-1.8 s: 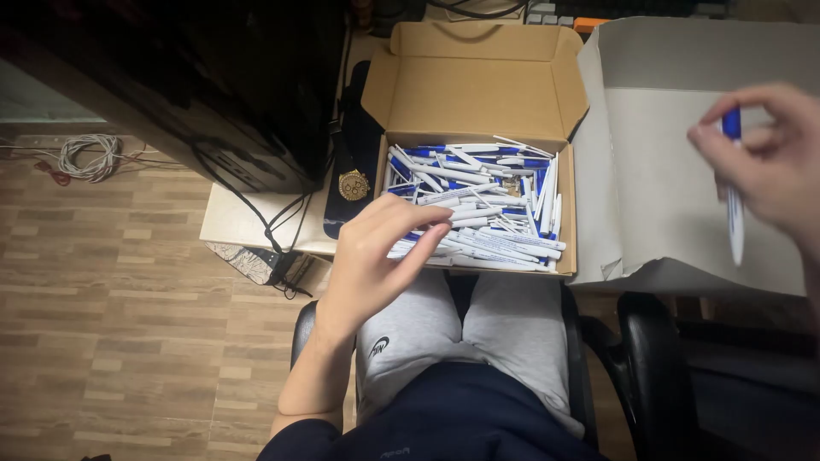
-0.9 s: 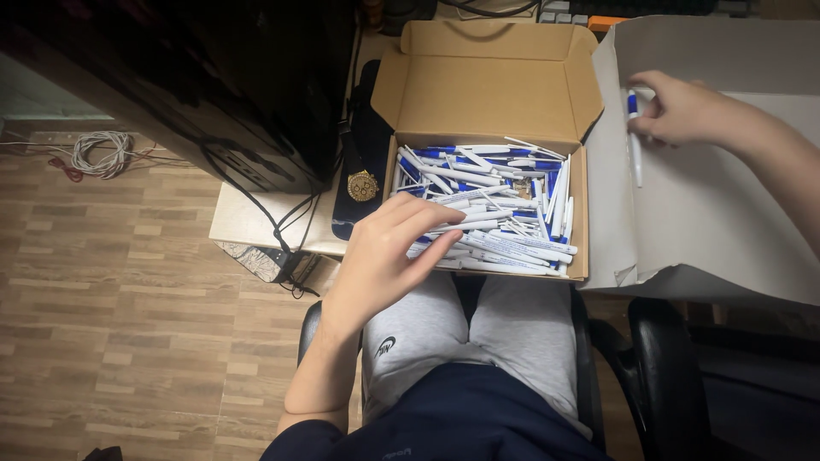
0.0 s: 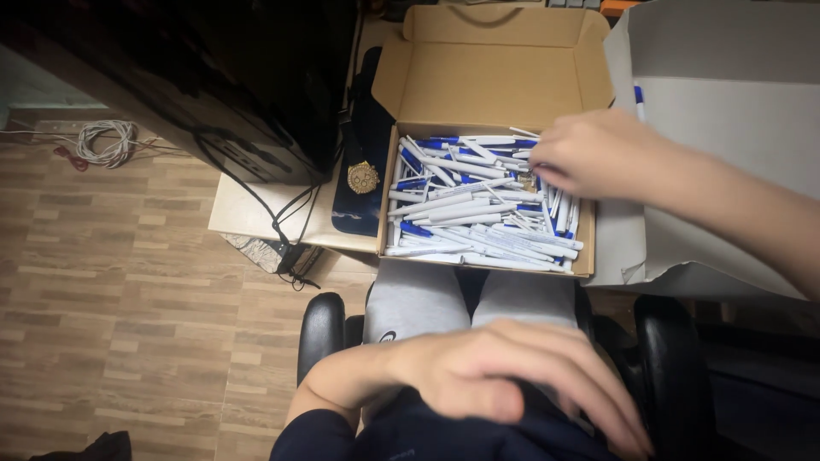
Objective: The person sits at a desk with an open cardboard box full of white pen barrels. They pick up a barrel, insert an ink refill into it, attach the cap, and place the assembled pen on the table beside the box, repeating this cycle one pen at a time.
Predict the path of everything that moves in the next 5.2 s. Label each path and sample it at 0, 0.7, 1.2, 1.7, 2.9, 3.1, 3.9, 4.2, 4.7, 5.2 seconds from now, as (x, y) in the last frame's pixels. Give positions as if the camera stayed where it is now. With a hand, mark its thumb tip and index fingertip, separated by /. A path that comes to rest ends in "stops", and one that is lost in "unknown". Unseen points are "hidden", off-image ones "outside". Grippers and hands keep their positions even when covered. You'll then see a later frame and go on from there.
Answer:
thin white ink refill: hidden hidden hidden hidden (534, 205) (537, 207) (519, 215) (495, 192) stops
small metal spring: hidden hidden hidden hidden (612, 209) (607, 208) (550, 190) (528, 183) stops
left hand: (517, 408)/(623, 432) outside (480, 186)/(490, 170) (483, 182)/(478, 192) (472, 200)/(475, 201) (475, 201)/(475, 202) (477, 224)/(478, 217) (451, 206)/(454, 204) stops
right hand: (544, 168)/(550, 173) (538, 173)/(561, 176) (580, 159)/(612, 179) (580, 197)/(583, 196) (634, 205)/(643, 228) (624, 205)/(632, 229) (562, 249)/(535, 208) (565, 177)/(565, 178) (564, 203)/(578, 203) (577, 198)/(571, 209)

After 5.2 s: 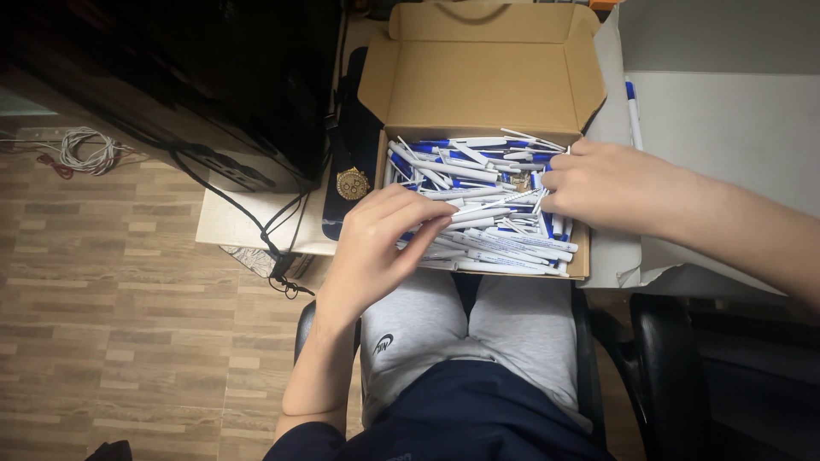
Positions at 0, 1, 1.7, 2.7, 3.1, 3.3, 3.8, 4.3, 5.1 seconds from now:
thin white ink refill: (493, 205) (489, 206) (486, 208) (479, 240) hidden hidden hidden hidden hidden
white pen barrel: (545, 201) (589, 203) (579, 214) (532, 242) (515, 279) (506, 290) (481, 274) (476, 270) (476, 280)
left hand: (450, 219)/(451, 215) (436, 214)/(440, 209) (430, 213)/(433, 210) (464, 247)/(465, 238) (503, 288)/(502, 268) (502, 298)/(499, 280) (489, 280)/(487, 267) (484, 276)/(481, 263) (483, 286)/(480, 270)
right hand: (573, 199)/(568, 210) (580, 212)/(569, 194) (573, 227)/(557, 204) (533, 260)/(522, 240) (518, 294)/(515, 281) (528, 297)/(517, 273) (537, 177)/(548, 184) (532, 189)/(552, 184) (534, 177)/(558, 182)

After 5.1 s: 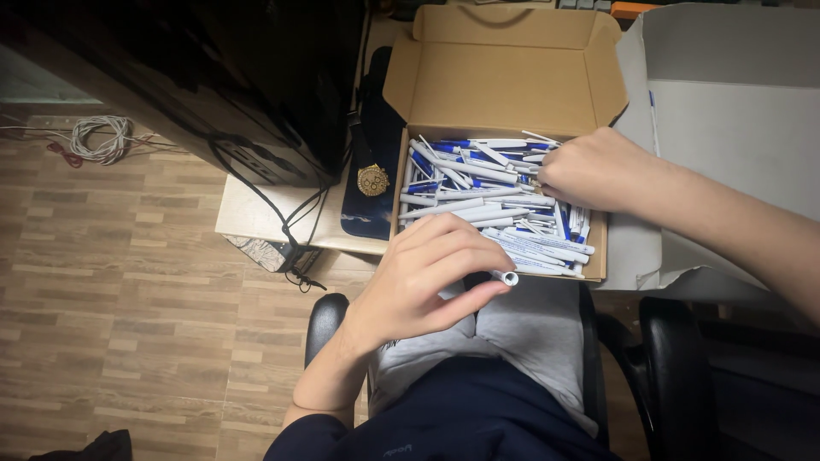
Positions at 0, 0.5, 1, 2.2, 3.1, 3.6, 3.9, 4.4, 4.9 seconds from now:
white pen barrel: (504, 277) (501, 265) (531, 269) (549, 278) (540, 273) (539, 272) (540, 272) (541, 275) (607, 272)
small white clicker piece: hidden hidden (557, 256) (557, 273) (550, 267) (551, 266) (549, 266) hidden hidden
left hand: (510, 283)/(508, 267) (508, 275)/(509, 258) (539, 278)/(544, 260) (550, 288)/(560, 266) (540, 282)/(551, 260) (539, 279)/(552, 260) (539, 280)/(551, 262) (540, 284)/(546, 264) (536, 290)/(537, 264)
right hand: (550, 181)/(574, 186) (553, 159)/(556, 158) (581, 257)/(570, 246) (582, 278)/(571, 265) (578, 280)/(561, 261) (583, 272)/(565, 259) (582, 279)/(560, 262) (571, 288)/(549, 261) (558, 314)/(534, 274)

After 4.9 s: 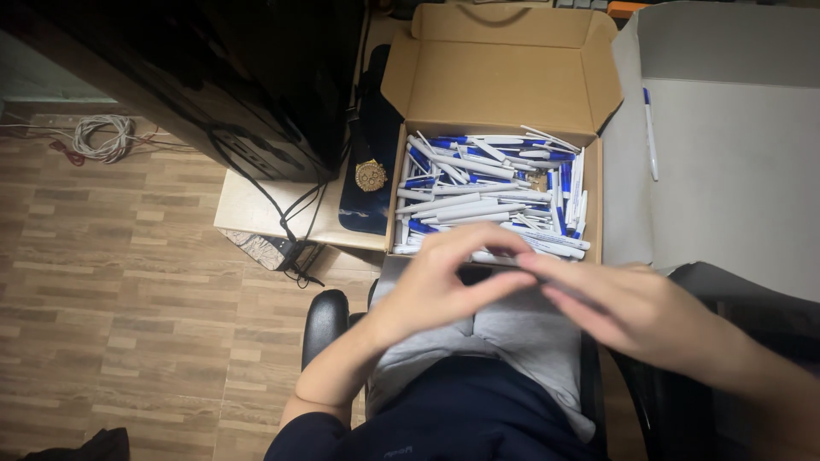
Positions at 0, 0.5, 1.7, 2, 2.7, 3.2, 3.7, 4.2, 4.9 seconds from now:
white pen barrel: (600, 264) (660, 262) (662, 256) (644, 269) (561, 247) (560, 258) (563, 278) (570, 294) (573, 275)
blue pen cap: hidden hidden (426, 159) (462, 201) (532, 244) (535, 250) (541, 274) (546, 291) (489, 265)
left hand: (530, 280)/(530, 255) (433, 176)/(432, 168) (418, 167)/(423, 152) (462, 205)/(468, 188) (521, 257)/(534, 228) (527, 264)/(537, 235) (539, 287)/(547, 260) (547, 298)/(552, 281) (507, 274)/(512, 261)
right hand: (552, 306)/(528, 265) (632, 259)/(636, 228) (655, 264)/(653, 221) (642, 278)/(629, 248) (572, 248)/(560, 233) (560, 266)/(545, 236) (559, 288)/(538, 250) (560, 306)/(540, 260) (609, 290)/(610, 275)

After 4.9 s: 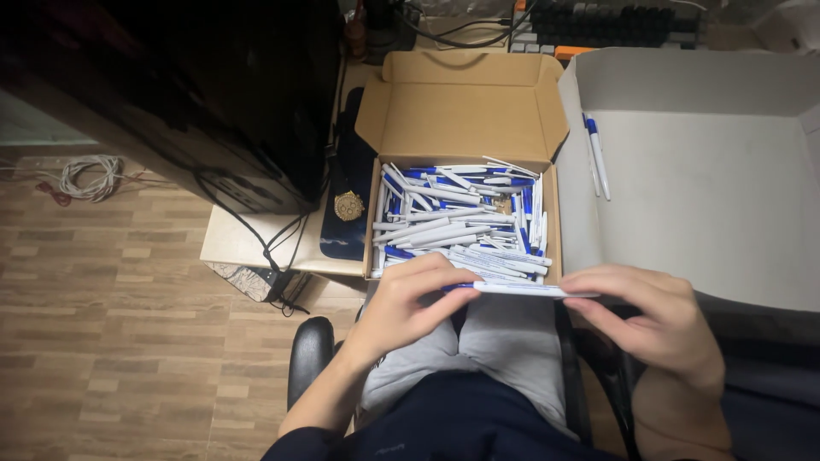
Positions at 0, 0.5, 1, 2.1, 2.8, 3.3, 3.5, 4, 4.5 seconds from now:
white pen barrel: (534, 291) (530, 282) (543, 273) (523, 266) (521, 266) (546, 280) (543, 282) (549, 276) (547, 277)
blue pen cap: (460, 286) (459, 286) (474, 276) (450, 271) (447, 271) (473, 280) (480, 280) (477, 277) (472, 278)
left hand: (474, 293)/(478, 281) (473, 298)/(479, 274) (479, 289)/(488, 262) (461, 279)/(464, 259) (458, 277)/(460, 259) (484, 291)/(488, 273) (489, 288)/(493, 270) (488, 287)/(498, 262) (489, 288)/(494, 261)
right hand: (568, 303)/(568, 290) (565, 288)/(557, 275) (574, 277)/(564, 269) (592, 435)/(595, 421) (569, 427)/(570, 419) (594, 303)/(601, 268) (586, 293)/(587, 279) (589, 281)/(587, 269) (588, 283)/(581, 270)

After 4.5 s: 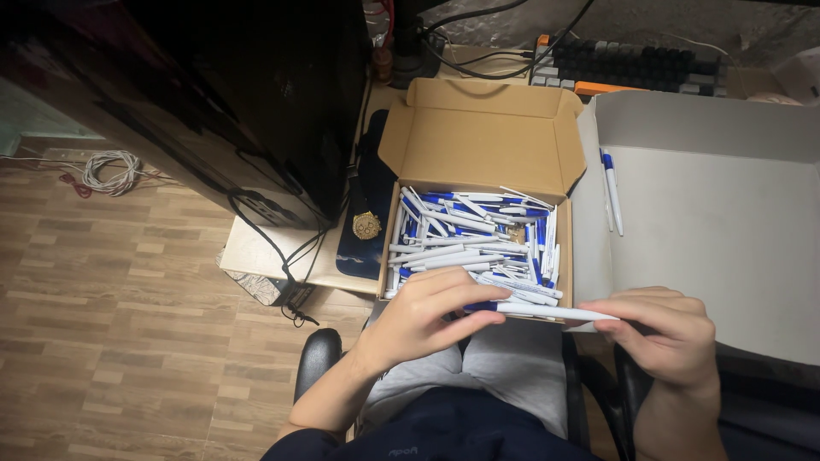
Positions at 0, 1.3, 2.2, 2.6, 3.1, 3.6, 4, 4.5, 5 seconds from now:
white pen barrel: (556, 311) (549, 298) (548, 306) (552, 303) (551, 310) (550, 313) (560, 299) (555, 287) (556, 289)
blue pen cap: (482, 306) (480, 290) (479, 300) (488, 295) (487, 294) (486, 292) (485, 291) (492, 285) (492, 284)
left hand: (499, 320)/(505, 295) (496, 305)/(500, 287) (502, 311)/(497, 294) (504, 304)/(502, 287) (506, 314)/(505, 296) (510, 315)/(507, 294) (508, 307)/(507, 283) (488, 277)/(499, 274) (488, 281)/(498, 276)
right hand: (596, 319)/(589, 305) (583, 311)/(580, 294) (584, 313)/(578, 297) (585, 312)/(571, 297) (591, 317)/(579, 319) (597, 317)/(588, 328) (598, 313)/(584, 306) (593, 291)/(597, 280) (592, 292)/(596, 283)

